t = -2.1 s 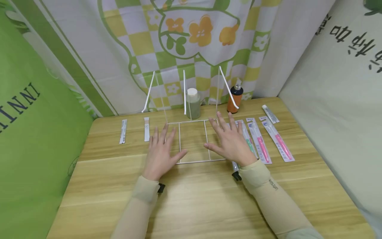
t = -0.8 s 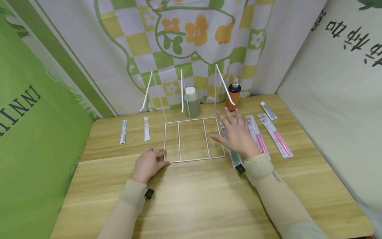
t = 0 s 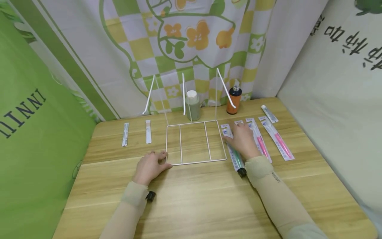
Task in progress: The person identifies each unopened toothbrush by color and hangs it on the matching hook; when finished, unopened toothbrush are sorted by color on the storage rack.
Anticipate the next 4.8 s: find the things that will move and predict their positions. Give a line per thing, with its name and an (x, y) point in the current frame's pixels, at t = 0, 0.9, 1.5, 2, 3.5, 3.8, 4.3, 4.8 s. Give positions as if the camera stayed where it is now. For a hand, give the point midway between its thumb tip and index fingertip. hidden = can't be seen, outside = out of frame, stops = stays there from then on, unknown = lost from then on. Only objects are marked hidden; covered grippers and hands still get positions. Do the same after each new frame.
packaged green toothbrush: (232, 147) (232, 147) (231, 147) (229, 143) (205, 128) (199, 133) (194, 132) (192, 129)
right hand: (228, 129) (230, 132) (230, 133) (229, 131) (209, 124) (203, 129) (197, 129) (194, 125)

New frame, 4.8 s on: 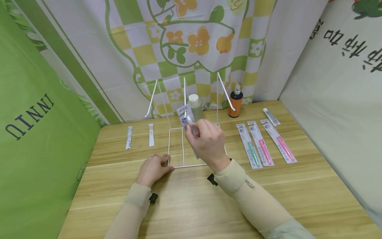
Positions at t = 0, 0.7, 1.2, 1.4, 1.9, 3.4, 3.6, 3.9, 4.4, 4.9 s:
packaged green toothbrush: (192, 131) (190, 122) (189, 114) (188, 112) (189, 104) stops
right hand: (195, 127) (193, 117) (192, 110) (192, 106) (191, 101) (190, 99) (190, 99) (189, 99) (195, 104) (201, 112)

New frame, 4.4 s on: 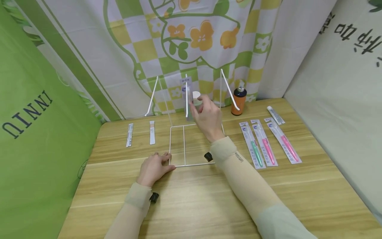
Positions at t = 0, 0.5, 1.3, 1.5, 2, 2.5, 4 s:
right hand: (197, 102) (203, 110) (237, 117) (242, 119) (249, 122) (250, 125) (248, 128)

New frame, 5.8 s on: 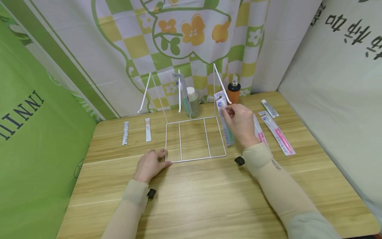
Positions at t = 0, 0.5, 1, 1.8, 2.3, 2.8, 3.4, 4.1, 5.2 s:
packaged green toothbrush: (224, 119) (212, 116) (204, 116) (193, 126) (189, 128) (189, 129) (187, 129) (186, 122) (185, 110)
right hand: (226, 109) (214, 109) (206, 111) (196, 121) (193, 123) (191, 125) (190, 124) (190, 117) (187, 106)

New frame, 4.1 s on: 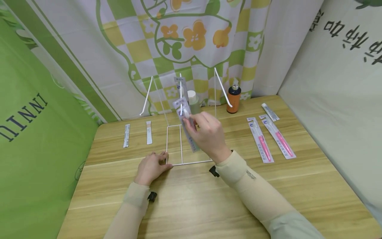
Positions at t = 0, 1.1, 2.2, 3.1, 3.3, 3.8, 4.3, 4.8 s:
packaged green toothbrush: (187, 125) (186, 113) (184, 104) stops
right hand: (191, 120) (189, 108) (188, 102) (188, 101) (188, 101) (188, 101) (194, 104) (208, 107)

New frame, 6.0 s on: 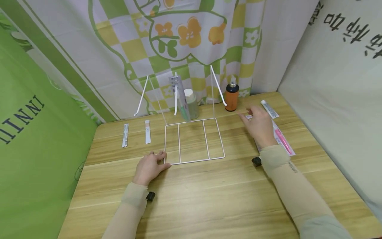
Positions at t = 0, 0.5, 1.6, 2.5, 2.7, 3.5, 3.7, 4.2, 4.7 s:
packaged pink toothbrush: (257, 141) (257, 141) (256, 137) (253, 134) (252, 131) (247, 123) (246, 120) (239, 113) (235, 112)
right hand: (245, 112) (249, 118) (255, 123) (253, 122) (252, 120) (247, 111) (246, 109) (242, 103) (240, 103)

